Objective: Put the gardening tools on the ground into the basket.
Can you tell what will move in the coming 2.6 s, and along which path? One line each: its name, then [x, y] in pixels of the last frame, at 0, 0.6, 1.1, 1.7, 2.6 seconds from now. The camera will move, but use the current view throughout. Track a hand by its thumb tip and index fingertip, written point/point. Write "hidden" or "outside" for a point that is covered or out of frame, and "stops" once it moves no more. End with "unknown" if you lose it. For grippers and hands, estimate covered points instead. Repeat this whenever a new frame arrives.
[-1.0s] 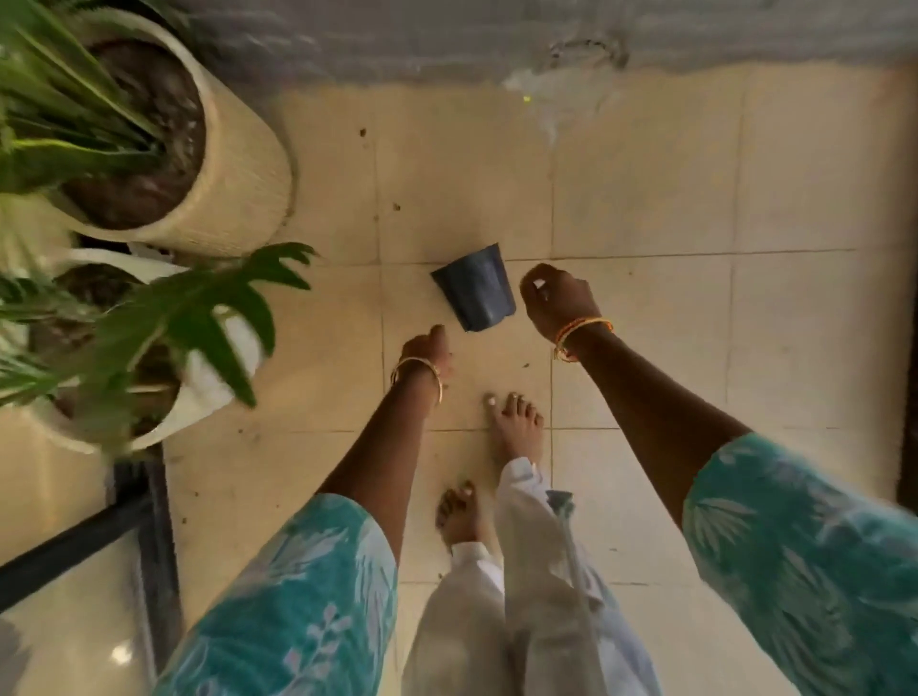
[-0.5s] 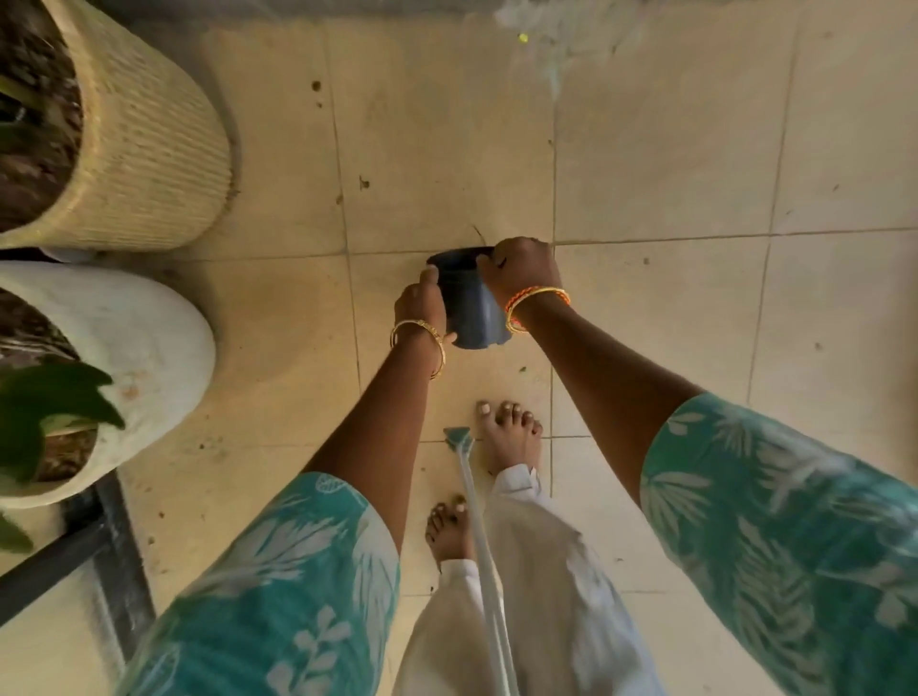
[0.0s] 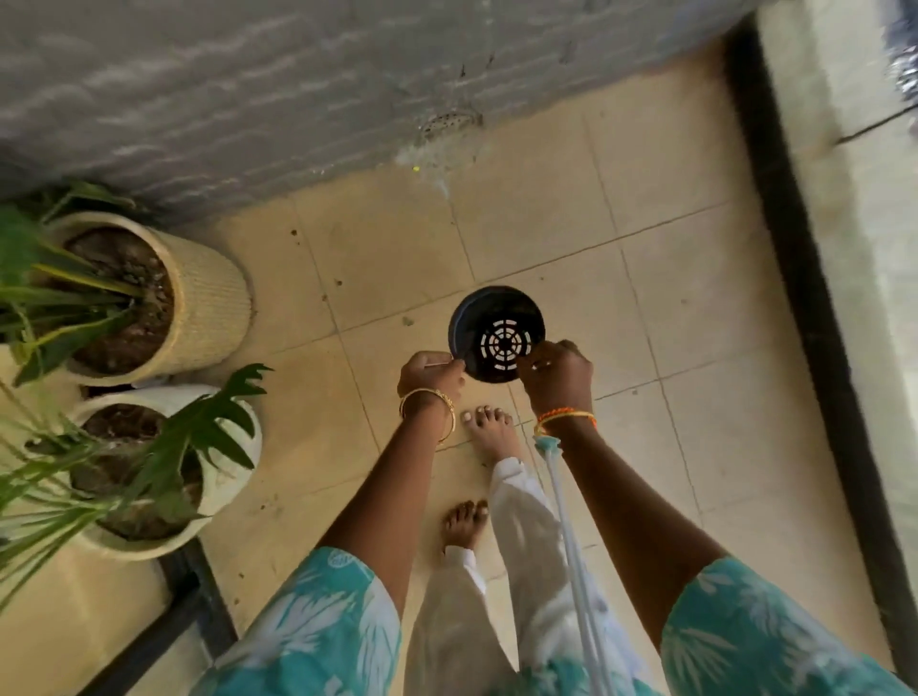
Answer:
black plastic plant pot: [496, 334] [685, 668] outside outside outside
left hand: [464, 362]/[456, 361] [624, 628]/[615, 607] outside outside outside
right hand: [525, 362]/[527, 362] outside/[715, 693] outside outside outside

